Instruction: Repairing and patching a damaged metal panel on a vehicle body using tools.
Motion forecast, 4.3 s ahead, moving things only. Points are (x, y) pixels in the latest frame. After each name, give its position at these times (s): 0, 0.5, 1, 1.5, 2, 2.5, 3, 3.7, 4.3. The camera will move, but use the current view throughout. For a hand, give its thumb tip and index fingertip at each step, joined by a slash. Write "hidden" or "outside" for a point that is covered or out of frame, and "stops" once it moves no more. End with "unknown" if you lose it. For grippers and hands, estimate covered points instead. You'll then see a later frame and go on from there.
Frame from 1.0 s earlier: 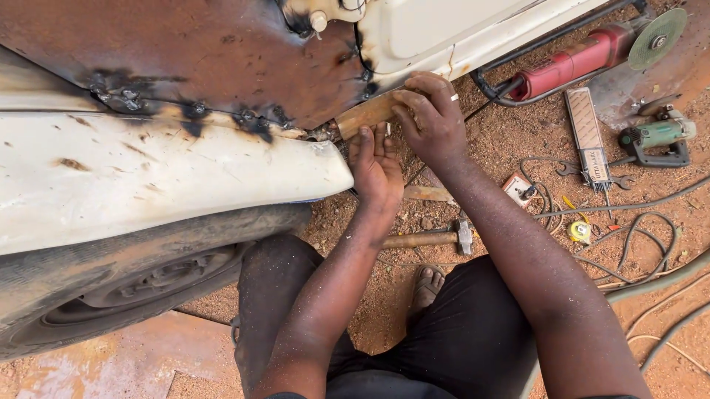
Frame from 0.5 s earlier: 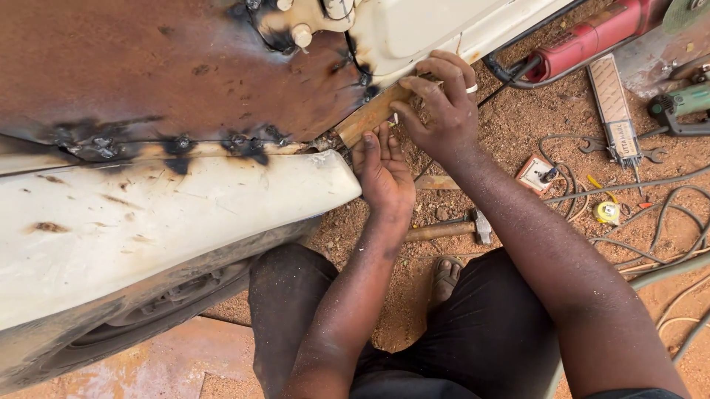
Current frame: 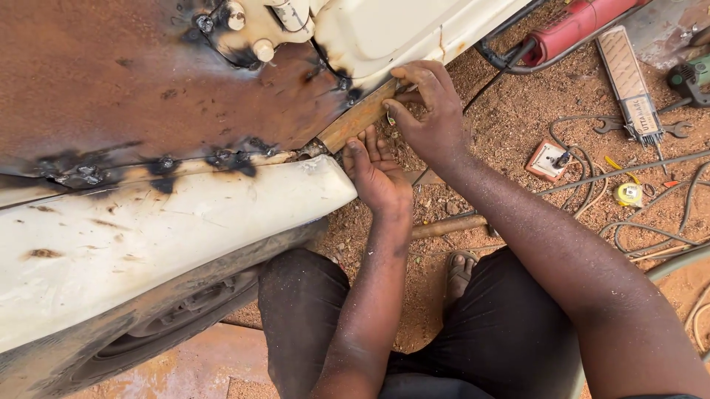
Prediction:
rusty flat metal strip: (359, 116) (355, 124) (352, 126) (363, 129) (358, 119) (346, 120) (351, 125) (344, 132) (468, 50)
left hand: (352, 143)/(353, 137) (355, 142)/(357, 133) (412, 174)/(416, 166) (350, 219)/(343, 233) (325, 189)/(292, 185) (335, 193)/(315, 188) (342, 200)/(319, 189) (356, 208)/(335, 188) (358, 208)/(332, 188)
right hand: (387, 102)/(394, 71) (387, 98)/(395, 80) (386, 97)/(392, 86) (400, 105)/(406, 105) (396, 88)/(401, 78) (377, 93)/(382, 87) (387, 96)/(388, 86) (369, 109)/(375, 104) (527, 36)/(537, 23)

